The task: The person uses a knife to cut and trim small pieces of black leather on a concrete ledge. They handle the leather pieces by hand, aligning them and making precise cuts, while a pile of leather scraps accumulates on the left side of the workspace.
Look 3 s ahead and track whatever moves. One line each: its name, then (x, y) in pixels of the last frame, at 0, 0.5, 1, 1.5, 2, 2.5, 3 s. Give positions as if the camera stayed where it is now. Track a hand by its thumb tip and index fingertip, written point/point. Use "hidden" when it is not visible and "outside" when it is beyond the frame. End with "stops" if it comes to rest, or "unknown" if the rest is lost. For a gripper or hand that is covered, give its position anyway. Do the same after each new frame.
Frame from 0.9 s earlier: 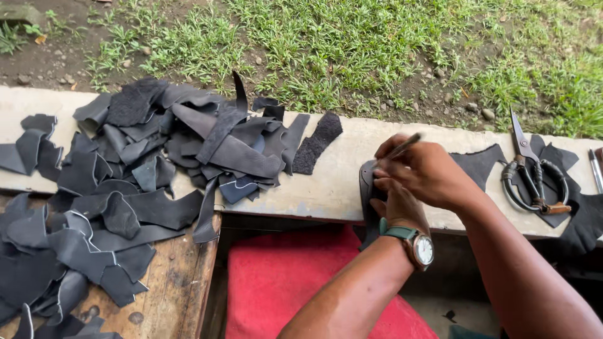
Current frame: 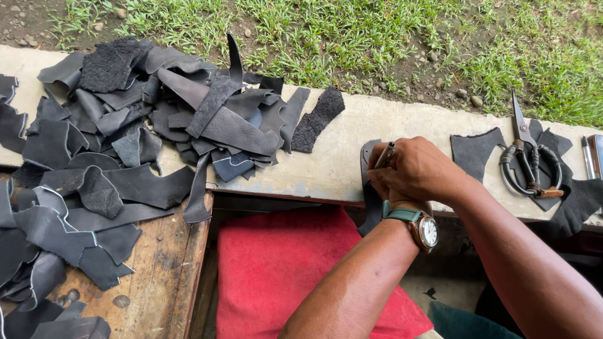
slim pen-like hand tool: (384, 155) (386, 148) (386, 149) (380, 135) (389, 127) (393, 134) (378, 124)
small rounded black leather piece: (369, 179) (370, 179) (370, 181) (368, 178) (365, 167) (354, 161) (358, 165)
left hand: (372, 178)/(383, 172) (371, 184)/(385, 159) (373, 184)/(389, 169) (376, 187)/(394, 176) (394, 190)/(390, 172) (365, 189)/(363, 177) (374, 193)/(369, 180)
right hand: (373, 173)/(384, 173) (374, 169)/(383, 164) (378, 166)/(379, 160) (377, 159)/(370, 153) (372, 147)/(377, 140) (379, 149)/(383, 144) (367, 144)/(368, 139)

